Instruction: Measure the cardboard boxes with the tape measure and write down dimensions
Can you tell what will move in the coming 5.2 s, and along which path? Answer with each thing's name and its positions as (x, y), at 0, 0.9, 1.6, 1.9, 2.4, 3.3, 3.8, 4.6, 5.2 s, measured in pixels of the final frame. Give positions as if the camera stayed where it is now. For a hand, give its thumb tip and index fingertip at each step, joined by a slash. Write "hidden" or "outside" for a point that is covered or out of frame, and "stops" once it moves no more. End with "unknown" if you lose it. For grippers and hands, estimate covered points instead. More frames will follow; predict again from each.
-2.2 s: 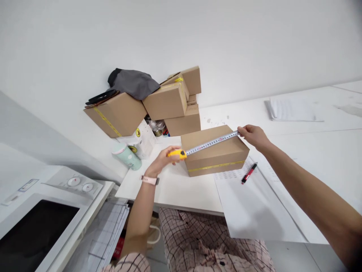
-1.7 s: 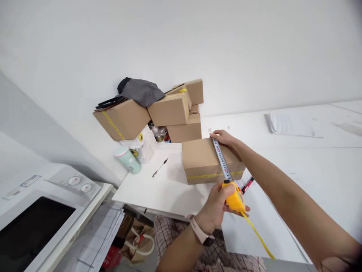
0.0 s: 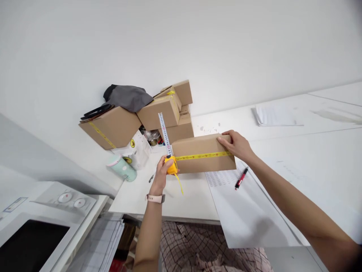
yellow tape measure: (171, 165) (207, 193) (214, 200) (214, 202) (214, 203) (211, 243) (216, 243) (192, 153) (190, 151)
cardboard box with yellow tape stripe: (203, 154) (199, 147) (199, 148) (199, 149) (199, 150) (197, 157) stops
red and black pen: (242, 178) (242, 178) (242, 178) (242, 178) (242, 178) (242, 178) (242, 178) (245, 181) (259, 176)
left hand: (173, 160)/(172, 158) (212, 189)/(210, 183) (220, 200)/(215, 190) (221, 203)/(215, 191) (222, 205)/(215, 193) (219, 260)/(211, 222) (225, 264)/(212, 215) (196, 158)/(193, 144) (225, 180)/(227, 175)
right hand: (219, 138)/(222, 135) (212, 127)/(207, 127) (211, 131)/(201, 130) (211, 131)/(202, 130) (212, 132)/(202, 131) (236, 167)/(226, 159) (255, 202)/(254, 203) (242, 174)/(239, 172) (250, 166)/(245, 170)

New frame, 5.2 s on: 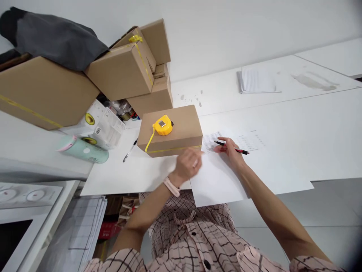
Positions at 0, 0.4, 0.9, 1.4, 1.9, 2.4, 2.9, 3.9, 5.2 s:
red and black pen: (232, 148) (233, 148) (231, 145) (231, 146) (232, 145) (233, 145) (232, 144) (233, 144) (244, 161)
left hand: (199, 155)/(202, 150) (221, 173)/(216, 156) (219, 170)/(215, 157) (219, 169)/(216, 157) (218, 169)/(216, 157) (219, 170)/(216, 157) (218, 169)/(216, 157) (218, 169)/(216, 157) (199, 198)/(198, 184)
right hand: (225, 138)/(219, 142) (215, 145)/(221, 148) (216, 146)/(223, 150) (216, 146)/(223, 151) (217, 145)/(224, 150) (217, 145)/(225, 150) (218, 146)/(225, 150) (219, 144)/(225, 149) (249, 158)/(239, 146)

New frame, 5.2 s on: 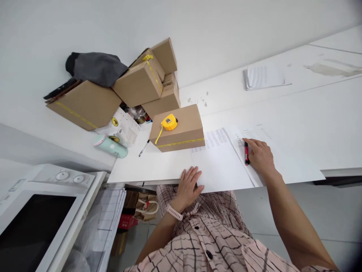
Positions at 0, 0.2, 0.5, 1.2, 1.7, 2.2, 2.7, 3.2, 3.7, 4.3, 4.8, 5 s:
yellow tape measure: (169, 122) (169, 122) (169, 122) (169, 122) (169, 122) (169, 122) (183, 128) (178, 141) (137, 131) (142, 128) (143, 131) (160, 158)
red and black pen: (247, 153) (242, 145) stops
left hand: (203, 185)/(202, 173) (195, 177)/(196, 172) (175, 160)/(176, 163) (175, 160)/(176, 163) (177, 161)/(177, 163) (168, 149)/(170, 152) (176, 123)/(179, 122) (172, 135)/(177, 131) (134, 124)/(139, 127) (139, 121)/(144, 124) (139, 129)/(145, 127) (153, 154)/(163, 147)
right hand: (252, 149)/(242, 139) (253, 148)/(244, 138) (253, 144)/(246, 138) (252, 143)/(248, 139) (195, 200)/(184, 187) (131, 188)/(124, 184) (197, 140)/(192, 139) (182, 133)/(187, 141) (200, 108)/(204, 112) (192, 114)/(196, 120) (193, 110)/(195, 114) (182, 105)/(185, 110)

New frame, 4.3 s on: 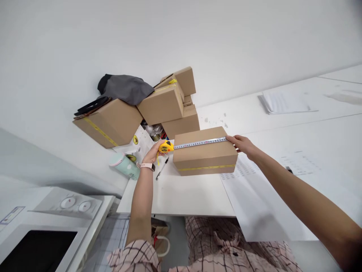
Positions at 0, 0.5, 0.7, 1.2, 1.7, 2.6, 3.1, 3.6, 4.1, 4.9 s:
yellow tape measure: (166, 147) (169, 152) (192, 187) (214, 172) (212, 173) (174, 163) (222, 213) (232, 219) (239, 220) (175, 188)
cardboard box with yellow tape stripe: (205, 151) (205, 151) (205, 151) (205, 151) (205, 151) (216, 152) (216, 158) stops
left hand: (165, 140)/(168, 144) (171, 151)/(174, 148) (196, 186)/(200, 175) (210, 161)/(219, 165) (210, 166)/(215, 166) (174, 161)/(174, 154) (229, 220)/(229, 199) (237, 222)/(235, 204) (252, 232)/(241, 206) (175, 185)/(174, 177)
right hand: (225, 136)/(229, 143) (227, 133)/(230, 137) (218, 127)/(220, 132) (203, 127)/(203, 130) (203, 124)/(204, 128) unknown

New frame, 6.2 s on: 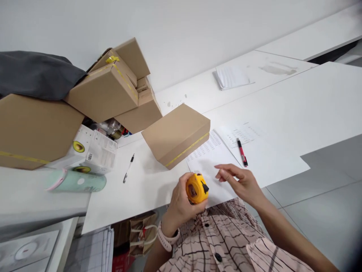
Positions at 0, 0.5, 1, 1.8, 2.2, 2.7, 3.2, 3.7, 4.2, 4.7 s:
yellow tape measure: (197, 189) (168, 132) (168, 132) (162, 132) stops
red and black pen: (242, 152) (241, 144) (242, 138) (233, 138) (230, 138) (230, 138) stops
left hand: (204, 199)/(192, 173) (173, 137)/(168, 125) (172, 135)/(168, 123) (227, 169)/(220, 151) (228, 166)/(221, 151) (227, 165)/(221, 151) unknown
right hand: (222, 169)/(218, 168) (240, 145)/(239, 142) (225, 138)/(227, 142) (218, 141)/(226, 145) (218, 142)/(225, 145) stops

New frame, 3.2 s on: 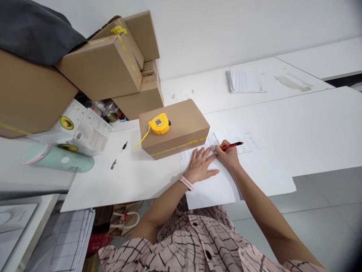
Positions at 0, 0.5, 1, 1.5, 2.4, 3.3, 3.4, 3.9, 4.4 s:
yellow tape measure: (160, 124) (160, 124) (160, 124) (160, 124) (160, 124) (162, 122) (169, 129) (175, 150) (119, 133)
red and black pen: (230, 146) (230, 146) (230, 146) (230, 145) (240, 156) (257, 198) stops
right hand: (215, 146)/(222, 151) (216, 146)/(222, 151) (217, 147)/(223, 151) (218, 146)/(223, 150) (234, 145)/(232, 139) (253, 153)/(248, 145) (248, 153)/(243, 146) (188, 147)/(187, 154) (207, 96)/(210, 105)

